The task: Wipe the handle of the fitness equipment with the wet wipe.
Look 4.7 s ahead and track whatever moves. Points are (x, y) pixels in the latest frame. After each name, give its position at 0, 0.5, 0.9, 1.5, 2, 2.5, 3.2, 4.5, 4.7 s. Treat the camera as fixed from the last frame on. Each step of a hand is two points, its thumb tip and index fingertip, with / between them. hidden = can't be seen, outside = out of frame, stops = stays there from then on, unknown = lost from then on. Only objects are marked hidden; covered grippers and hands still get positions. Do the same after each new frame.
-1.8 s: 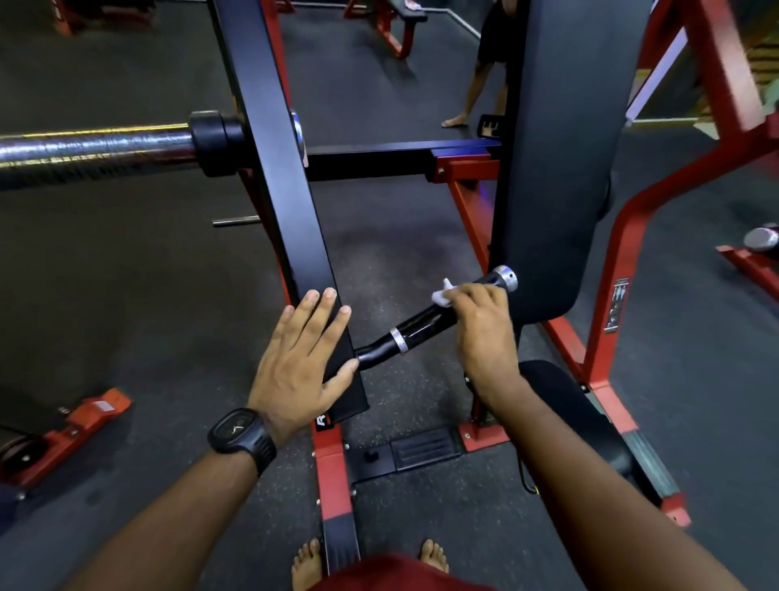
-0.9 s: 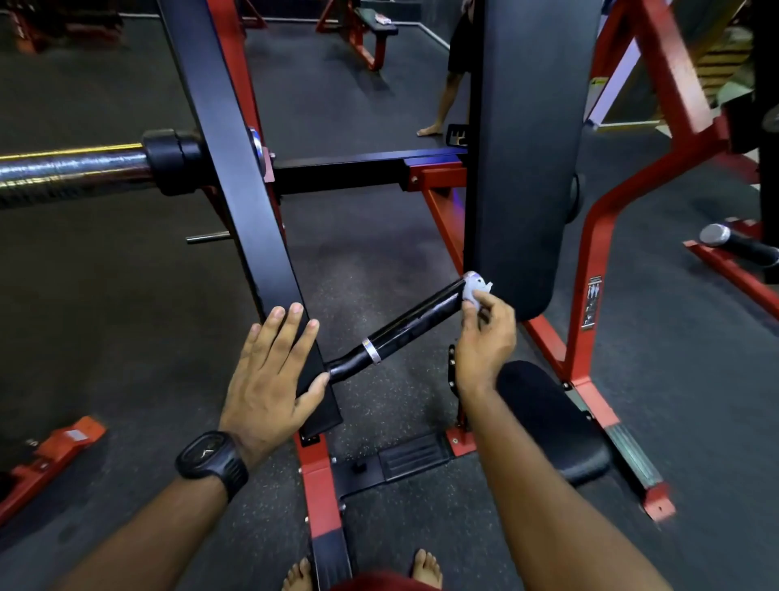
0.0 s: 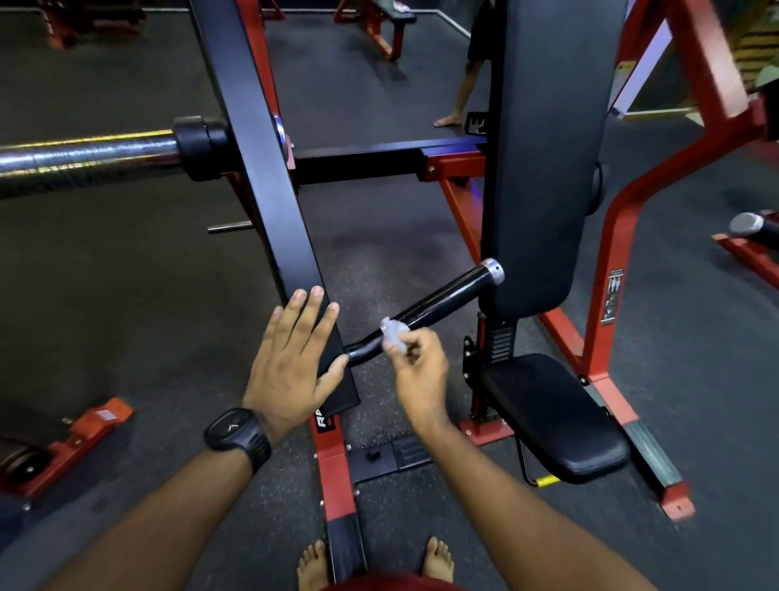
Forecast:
white wet wipe: (394, 334) hidden hidden hidden (450, 321) (425, 320) (383, 318) (561, 314) (667, 323)
left hand: (340, 351)/(327, 302) (340, 353)/(326, 301) (340, 352)/(327, 301) (339, 351)/(327, 302) (339, 351)/(326, 302) (339, 350)/(327, 301) (338, 350)/(327, 300) (454, 335)/(460, 307) (550, 339)/(550, 313)
right hand: (390, 343)/(396, 348) (406, 316)/(395, 314) (432, 299)/(420, 300) (477, 272)/(471, 268) (450, 320)/(452, 310) (434, 327)/(433, 310) (396, 329)/(387, 314) (581, 296)/(572, 315) (678, 314)/(666, 321)

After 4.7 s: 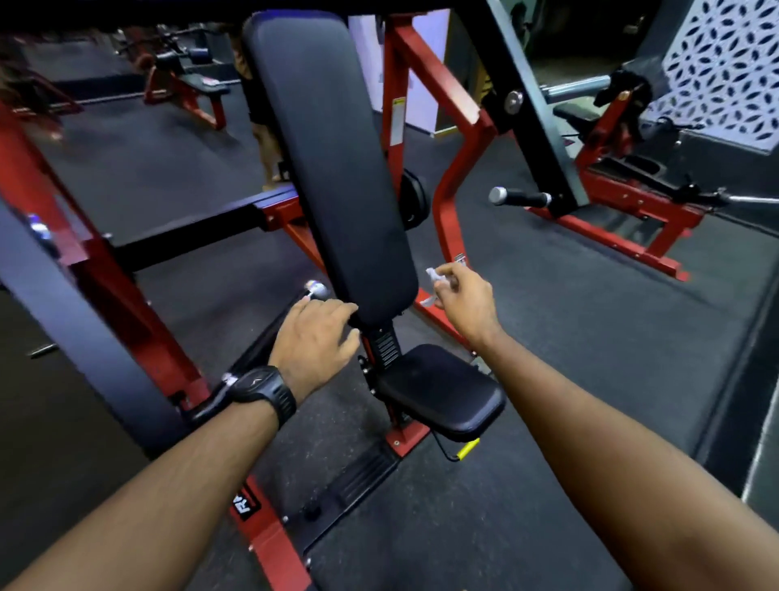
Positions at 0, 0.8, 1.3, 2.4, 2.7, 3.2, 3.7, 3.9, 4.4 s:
white wet wipe: (436, 284) (521, 238) (523, 178) (534, 187) (537, 190) (534, 206) (518, 199) (506, 197) (506, 191)
left hand: (358, 329)/(356, 308) (484, 239)/(479, 227) (492, 201)/(487, 190) (495, 198)/(492, 191) stops
right hand: (438, 275)/(436, 283) (520, 234)/(517, 234) (527, 180)/(524, 179) (527, 191)/(522, 188) (543, 194)/(537, 191) (526, 209)/(527, 210) (515, 201)/(517, 201) (503, 200)/(505, 200) (510, 191)/(501, 194)

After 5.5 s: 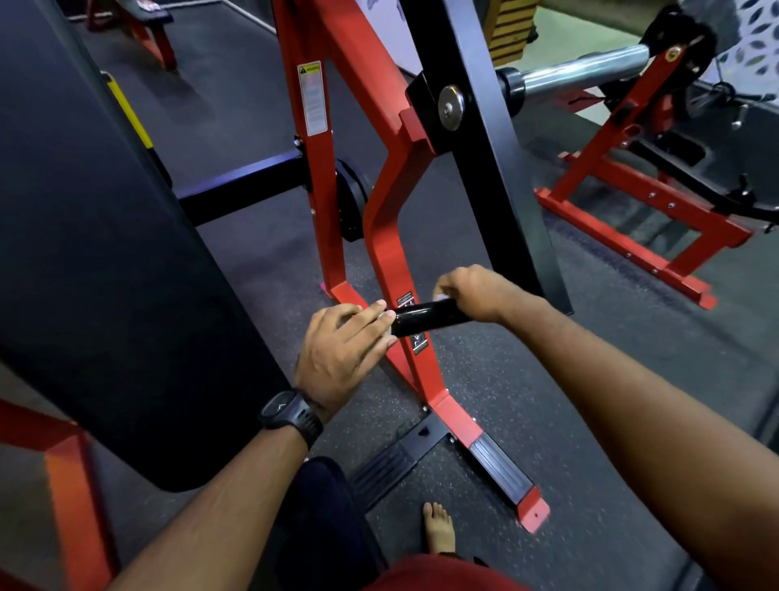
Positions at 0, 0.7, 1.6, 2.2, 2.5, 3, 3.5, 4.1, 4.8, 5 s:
white wet wipe: (439, 296) (463, 328) (409, 341) (422, 299) (483, 294) (456, 335) (647, 353) outside outside outside
left hand: (386, 331)/(384, 309) (382, 338)/(384, 313) (380, 340)/(383, 314) (380, 335)/(380, 313) (382, 335)/(383, 314) (387, 364)/(388, 342) (585, 359)/(583, 342) outside outside outside
right hand: (447, 297)/(433, 304) (445, 332)/(451, 320) (402, 348)/(405, 335) (438, 319)/(422, 296) (490, 323)/(478, 299) (453, 336)/(454, 342) (660, 341)/(648, 362) outside outside outside

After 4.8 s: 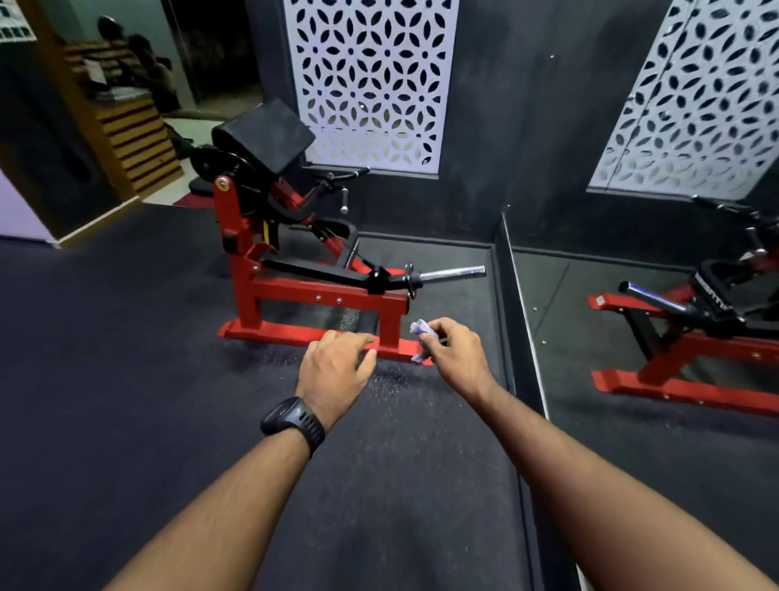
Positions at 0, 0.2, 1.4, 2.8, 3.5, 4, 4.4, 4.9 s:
white wet wipe: (422, 336) (438, 280) (409, 193) (378, 182) (343, 204) (341, 198) (341, 206) (346, 193)
left hand: (371, 353)/(370, 343) (395, 294)/(392, 289) (400, 195)/(394, 201) (374, 187)/(370, 191) (345, 208)/(341, 213) stops
right hand: (419, 330)/(416, 338) (435, 278)/(436, 287) (409, 190)/(409, 194) (380, 181)/(375, 183) (349, 203)/(343, 206) (348, 201)/(340, 200) (352, 203)/(340, 203) (349, 193)/(347, 192)

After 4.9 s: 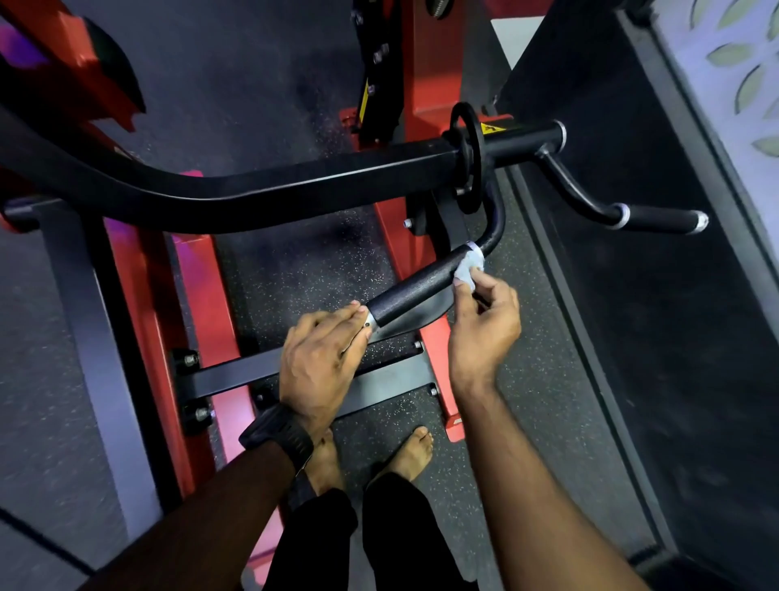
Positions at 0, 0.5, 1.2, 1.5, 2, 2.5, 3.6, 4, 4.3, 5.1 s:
white wet wipe: (469, 268) (430, 301) (397, 322) (376, 293) (404, 276) hidden (404, 309) (416, 305) (406, 313) (402, 281)
right hand: (473, 278)/(477, 268) (429, 296)/(434, 301) (394, 324)/(397, 328) (387, 303)/(374, 288) (409, 291)/(396, 283) (428, 265)/(416, 265) (418, 311)/(421, 297) (398, 318)/(402, 311) (409, 331)/(401, 320) (444, 300)/(415, 269)

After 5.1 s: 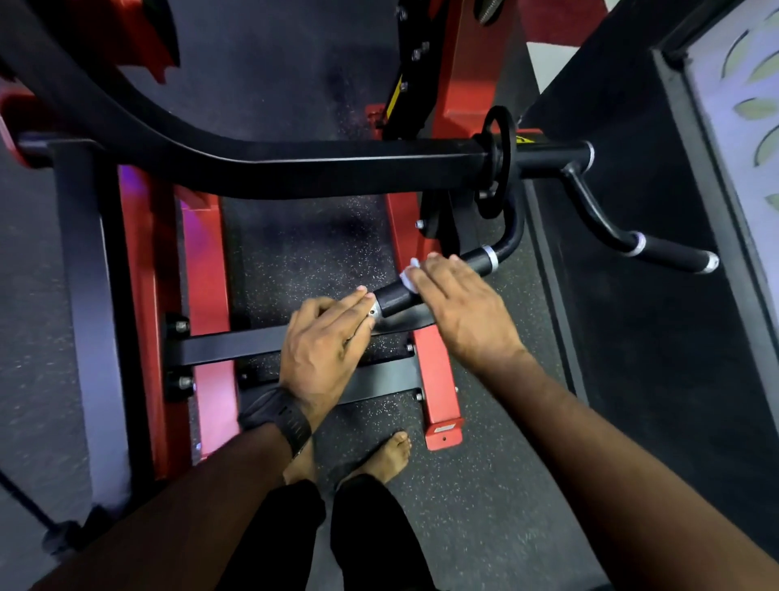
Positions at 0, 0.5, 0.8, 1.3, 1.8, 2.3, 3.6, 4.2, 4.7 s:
white wet wipe: (411, 275) (525, 270) (626, 276) (679, 250) (662, 237) (697, 240) (638, 265) (660, 230) (638, 236)
left hand: (368, 318)/(369, 295) (422, 309)/(421, 288) (543, 285)/(534, 270) (645, 254)/(633, 241) (632, 241)/(630, 235) stops
right hand: (450, 301)/(426, 265) (537, 292)/(526, 270) (640, 290)/(632, 262) (688, 260)/(680, 241) (664, 253)/(656, 238) (708, 247)/(684, 239) (641, 264)/(643, 260) (671, 237)/(661, 224) (669, 253)/(646, 239)

